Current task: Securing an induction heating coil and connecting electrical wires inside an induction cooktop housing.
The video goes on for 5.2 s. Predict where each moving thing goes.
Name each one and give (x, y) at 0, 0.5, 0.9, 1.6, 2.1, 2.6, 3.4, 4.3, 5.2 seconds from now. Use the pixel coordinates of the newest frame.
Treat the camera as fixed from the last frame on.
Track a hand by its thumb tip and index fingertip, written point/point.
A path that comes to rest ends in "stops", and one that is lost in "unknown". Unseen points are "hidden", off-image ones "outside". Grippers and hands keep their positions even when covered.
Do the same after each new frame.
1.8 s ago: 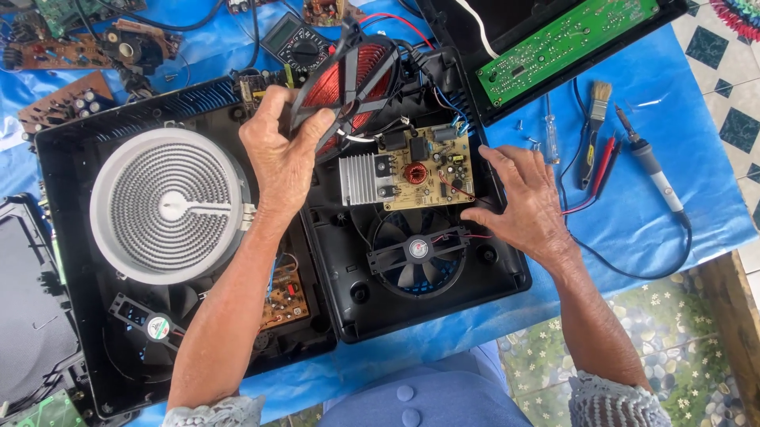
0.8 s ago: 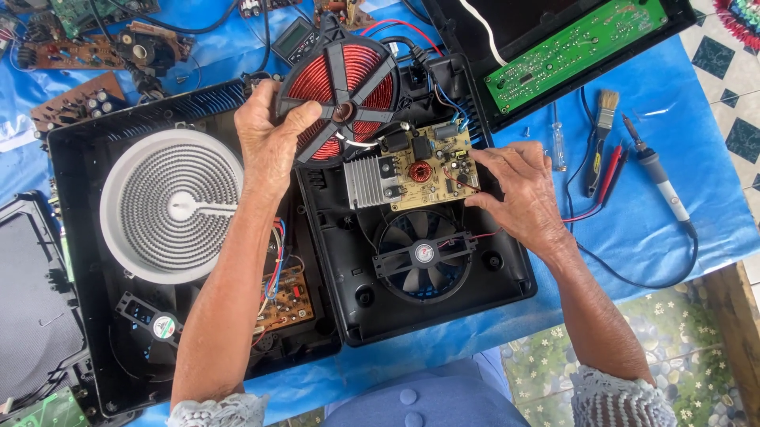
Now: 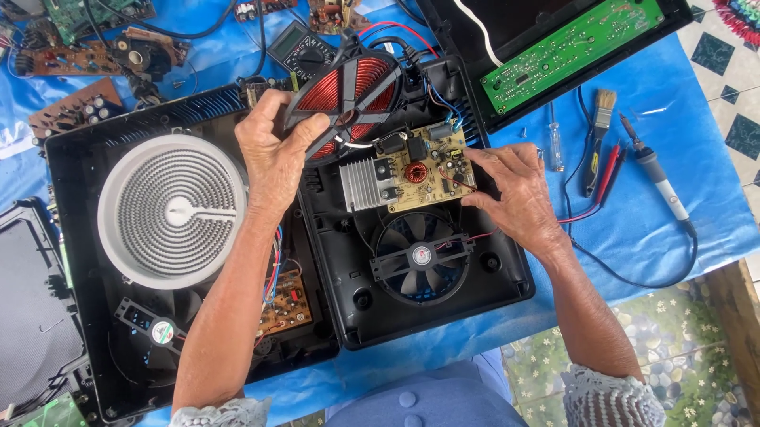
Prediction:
copper induction coil in black frame: (344, 107) (358, 107) (342, 111) (335, 107) (336, 107) (336, 109) (329, 98) (315, 100) (325, 101)
yellow circuit board with heatsink: (416, 171) (416, 170) (416, 171) (416, 171) (416, 171) (417, 171) (411, 166) (401, 164) (409, 165)
left hand: (325, 115)/(309, 110) (346, 120)/(329, 114) (322, 118)/(305, 114) (310, 113)/(294, 109) (310, 109)/(295, 102) (309, 111)/(293, 99) (299, 117)/(271, 85) (293, 124)/(273, 117) (295, 119)/(277, 122)
right hand: (459, 199)/(464, 149) (459, 199)/(464, 148) (462, 197)/(464, 148) (461, 199)/(463, 150) (461, 200)/(464, 148) (463, 197)/(463, 147) (463, 195)/(464, 148) (424, 192)/(393, 156) (477, 206)/(480, 159)

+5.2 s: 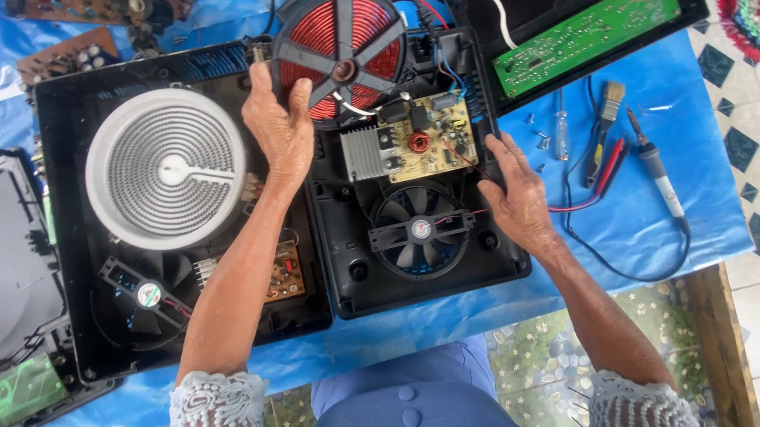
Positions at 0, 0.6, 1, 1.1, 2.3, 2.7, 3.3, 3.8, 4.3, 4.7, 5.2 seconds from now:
copper induction coil in black frame: (341, 62) (335, 70) (333, 65) (335, 67) (376, 56) (390, 81) (386, 76) (391, 78) (407, 95) (410, 102) (406, 126)
yellow circuit board with heatsink: (418, 141) (406, 146) (405, 141) (405, 143) (405, 142) (402, 140) (468, 117) stops
thin red and black fan wire: (484, 211) hidden hidden hidden hidden hidden (480, 210) (487, 212) (494, 195) (491, 192) (492, 206)
left hand: (308, 79)/(289, 80) (302, 87)/(280, 73) (303, 84)/(282, 73) (304, 84)/(282, 73) (354, 76)/(333, 87) (377, 100)/(351, 107) (367, 98)/(345, 103) (371, 102)/(349, 85) (371, 117)/(374, 98) (367, 125)/(376, 107) (376, 136)/(389, 126)
right hand: (483, 186)/(490, 138) (399, 173)/(391, 118) (397, 165)/(385, 116) (396, 167)/(386, 116) (383, 169)/(390, 114) (382, 166)/(388, 112) (431, 114)/(438, 103) (417, 115)/(411, 113) (435, 111)/(421, 120) (466, 111)/(442, 115) (469, 104)/(462, 130)

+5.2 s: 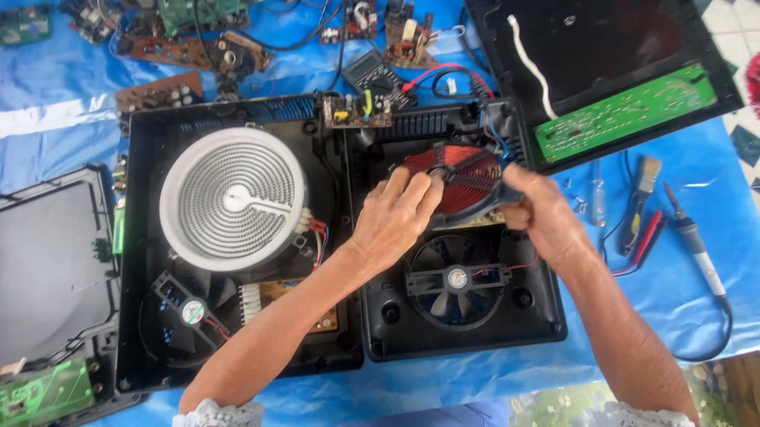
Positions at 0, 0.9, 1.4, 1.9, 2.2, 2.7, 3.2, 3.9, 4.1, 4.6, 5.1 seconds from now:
copper induction coil in black frame: (451, 180) (440, 194) (444, 197) (445, 204) (443, 207) (446, 202) (449, 198) (446, 191) stops
left hand: (424, 187)/(436, 179) (444, 183)/(411, 142) (454, 184)/(417, 144) (458, 190)/(421, 150) (459, 193)/(421, 152) (464, 186)/(421, 147) (461, 189)/(416, 147) (463, 184)/(415, 147) (464, 185)/(417, 144) (459, 181)/(415, 140) (459, 176)/(415, 142)
right hand: (511, 167)/(502, 189) (488, 212)/(502, 231) (489, 217)/(496, 231) (493, 229)/(496, 246) (499, 234)/(498, 251) (497, 236)/(496, 225) (507, 219)/(504, 202) (510, 208)/(509, 191) (508, 213)/(507, 196) (522, 203)/(509, 195) (515, 216)/(514, 200)

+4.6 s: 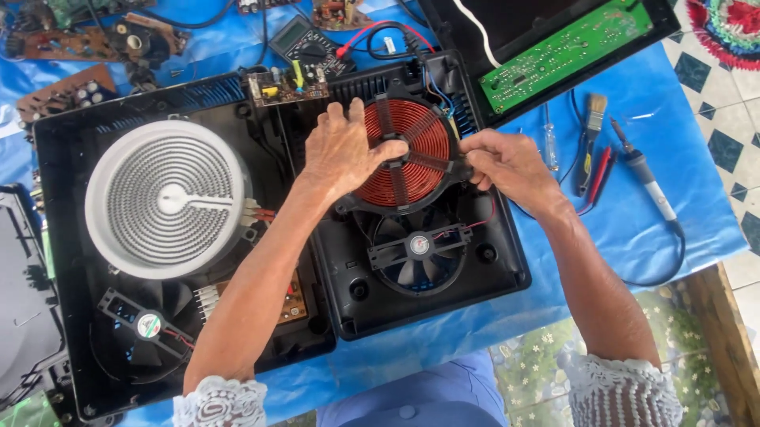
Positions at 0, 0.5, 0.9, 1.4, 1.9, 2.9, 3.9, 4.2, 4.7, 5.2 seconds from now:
copper induction coil in black frame: (395, 153) (393, 151) (392, 147) (394, 142) stops
left hand: (405, 141)/(354, 104) (403, 136)/(354, 107) (422, 159)/(372, 112) (412, 200)/(404, 123) (405, 201)/(402, 121) (402, 194)/(399, 119) stops
right hand: (470, 154)/(458, 148) (463, 169)/(461, 152) (458, 167)/(460, 148) (475, 143)/(471, 128) (449, 142)/(448, 140) (433, 161)/(443, 169) (435, 180)/(433, 184) (435, 179)/(431, 181) (428, 183)/(428, 186) (429, 179)/(431, 188)

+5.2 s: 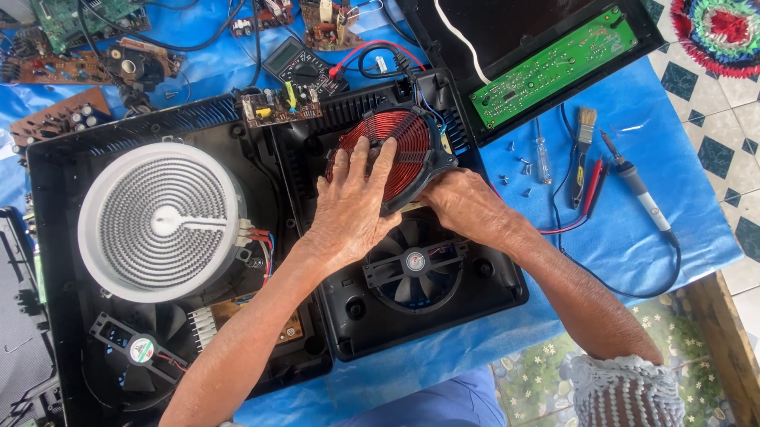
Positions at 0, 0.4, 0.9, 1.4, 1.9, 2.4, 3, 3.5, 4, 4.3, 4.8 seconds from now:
left hand: (392, 213)/(390, 139) (391, 215)/(390, 139) (392, 215)/(390, 140) (392, 214)/(390, 140) (392, 214)/(389, 141) (393, 217)/(391, 142) (393, 221)/(392, 145) (390, 223)/(391, 146) (375, 197)/(378, 130) (377, 201)/(381, 134) (377, 217)/(383, 148)
right hand: (421, 194)/(423, 203) (420, 188)/(428, 197) (421, 196)/(426, 201) (420, 197)/(427, 200) (416, 196)/(425, 199) (421, 201)/(430, 205) (469, 164)/(450, 156) (427, 161)/(421, 152) (437, 161)/(431, 154) (407, 199)/(406, 192) (404, 189)/(407, 193)

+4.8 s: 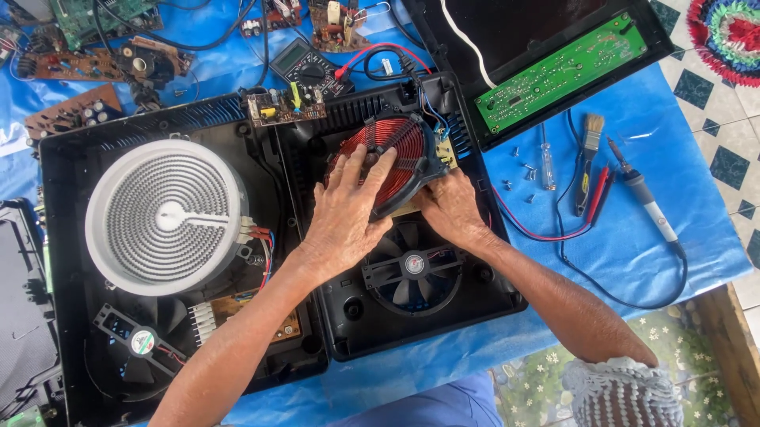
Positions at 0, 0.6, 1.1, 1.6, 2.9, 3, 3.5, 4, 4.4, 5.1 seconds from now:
copper induction coil in black frame: (380, 163) (379, 144) (361, 139) (363, 117) (337, 100) stops
clear-handled screwdriver: (546, 159) (546, 159) (546, 159) (546, 159) (546, 159) (546, 159) (546, 159) (546, 159) (544, 165) (545, 126)
thin red and black fan wire: hidden hidden (471, 246) (472, 247) (487, 224) stops
left hand: (383, 217)/(392, 148) (377, 179)/(385, 128) (345, 161)/(356, 133) (340, 126)/(354, 109) (322, 117)/(355, 94) (345, 123)/(402, 105) (422, 166)/(462, 171) (334, 238)/(339, 223) (333, 236)/(339, 220) (335, 222)/(340, 195)
right hand: (412, 189)/(414, 194) (413, 177)/(409, 185) (407, 181)/(399, 171) (410, 178)/(400, 169) (398, 171)/(403, 113) (360, 221)/(357, 137) (493, 150)/(496, 91) (546, 176)/(561, 180) (569, 176)/(574, 182) (558, 119)/(560, 112)

